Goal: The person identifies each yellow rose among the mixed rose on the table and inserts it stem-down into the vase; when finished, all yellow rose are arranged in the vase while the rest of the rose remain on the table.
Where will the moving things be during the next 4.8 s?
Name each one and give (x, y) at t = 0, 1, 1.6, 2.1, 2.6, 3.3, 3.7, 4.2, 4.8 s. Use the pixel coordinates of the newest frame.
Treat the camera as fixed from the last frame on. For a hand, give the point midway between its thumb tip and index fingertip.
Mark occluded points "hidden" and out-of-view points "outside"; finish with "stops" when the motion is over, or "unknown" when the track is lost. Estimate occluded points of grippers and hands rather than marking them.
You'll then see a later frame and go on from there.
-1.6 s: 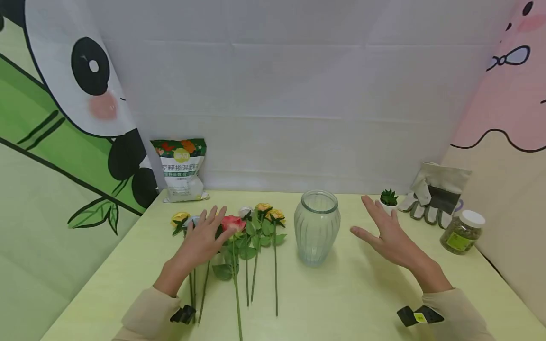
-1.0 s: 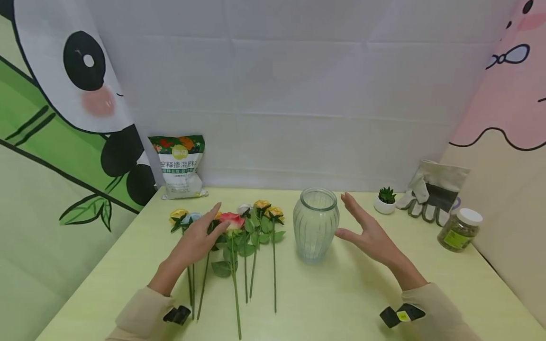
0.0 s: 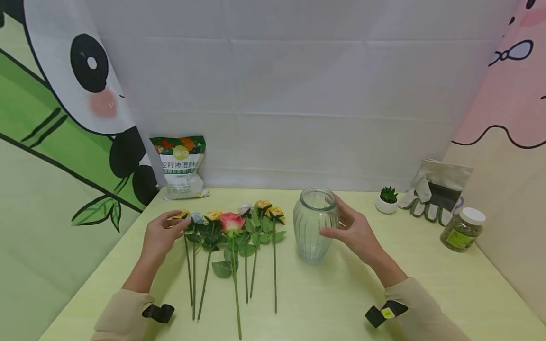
yellow rose with bare stem: (187, 250) (187, 250) (184, 249) (180, 243) (173, 239) (180, 231) (203, 219) (220, 198) (238, 183)
left hand: (179, 214) (175, 230) (178, 230) (169, 226) (160, 222) (162, 207) (177, 196) (185, 183) (188, 172)

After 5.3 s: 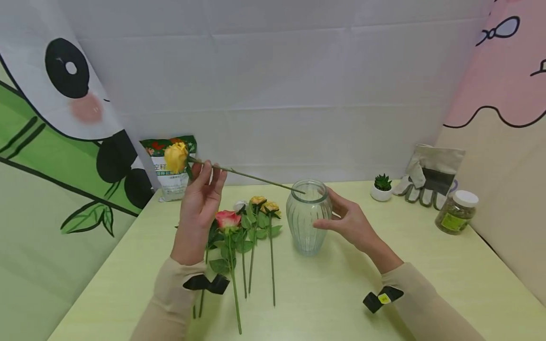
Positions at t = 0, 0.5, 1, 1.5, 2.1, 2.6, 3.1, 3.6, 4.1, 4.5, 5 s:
yellow rose with bare stem: (229, 170) (249, 172) (263, 175) (269, 175) (282, 179) (291, 184) (293, 186) (298, 192) stops
left hand: (197, 166) (220, 165) (235, 167) (242, 166) (260, 168) (273, 173) (278, 174) (286, 178) (286, 182) (285, 181) (276, 190)

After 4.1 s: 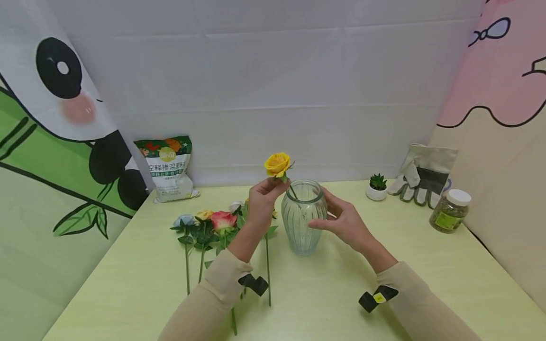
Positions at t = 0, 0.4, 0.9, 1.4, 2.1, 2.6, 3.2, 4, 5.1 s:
yellow rose with leafy stem: (202, 251) (202, 251) (202, 251) (202, 251) (202, 251) (202, 251) (200, 255) (196, 249) (189, 245)
left hand: (281, 182) (280, 181) (271, 190) (236, 202) (196, 214) (193, 221) (197, 229) (194, 221) (185, 214)

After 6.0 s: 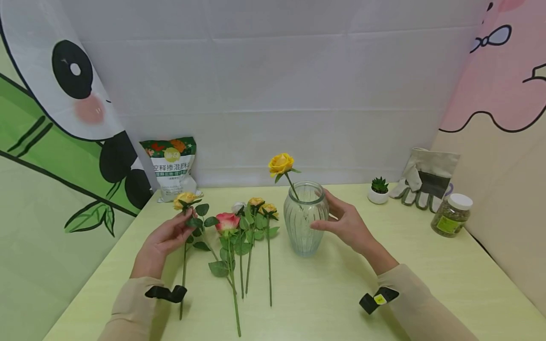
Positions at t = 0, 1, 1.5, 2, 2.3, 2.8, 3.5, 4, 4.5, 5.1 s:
yellow rose with leafy stem: (205, 237) (219, 211) (222, 204) (220, 188) (224, 183) (227, 174) (238, 168) (252, 168) (264, 169) (273, 171)
left hand: (185, 210) (193, 193) (191, 188) (186, 179) (190, 174) (194, 168) (206, 159) (223, 159) (235, 158) (246, 157)

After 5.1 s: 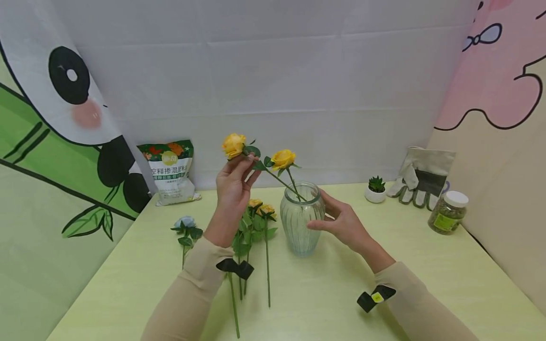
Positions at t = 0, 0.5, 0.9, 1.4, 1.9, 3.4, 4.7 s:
yellow rose with leafy stem: (269, 171) (280, 177) (287, 182) (290, 184) (294, 188) stops
left hand: (241, 158) (257, 160) (267, 162) (272, 164) (281, 170) (262, 189) (259, 215)

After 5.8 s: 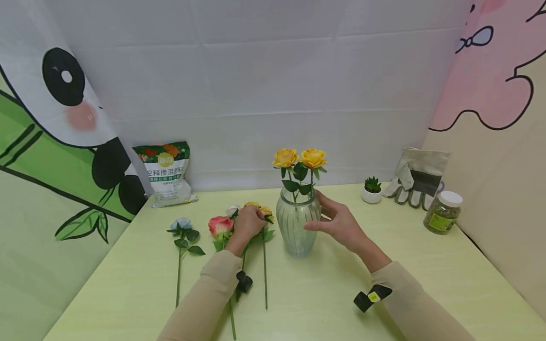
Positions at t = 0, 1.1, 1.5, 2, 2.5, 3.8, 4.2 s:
yellow rose with leafy stem: (264, 243) (267, 234) (269, 229) (261, 217) (252, 199) (225, 172) (231, 169)
left hand: (257, 222) (258, 209) (254, 203) (241, 194) (225, 182) (188, 163) (196, 158)

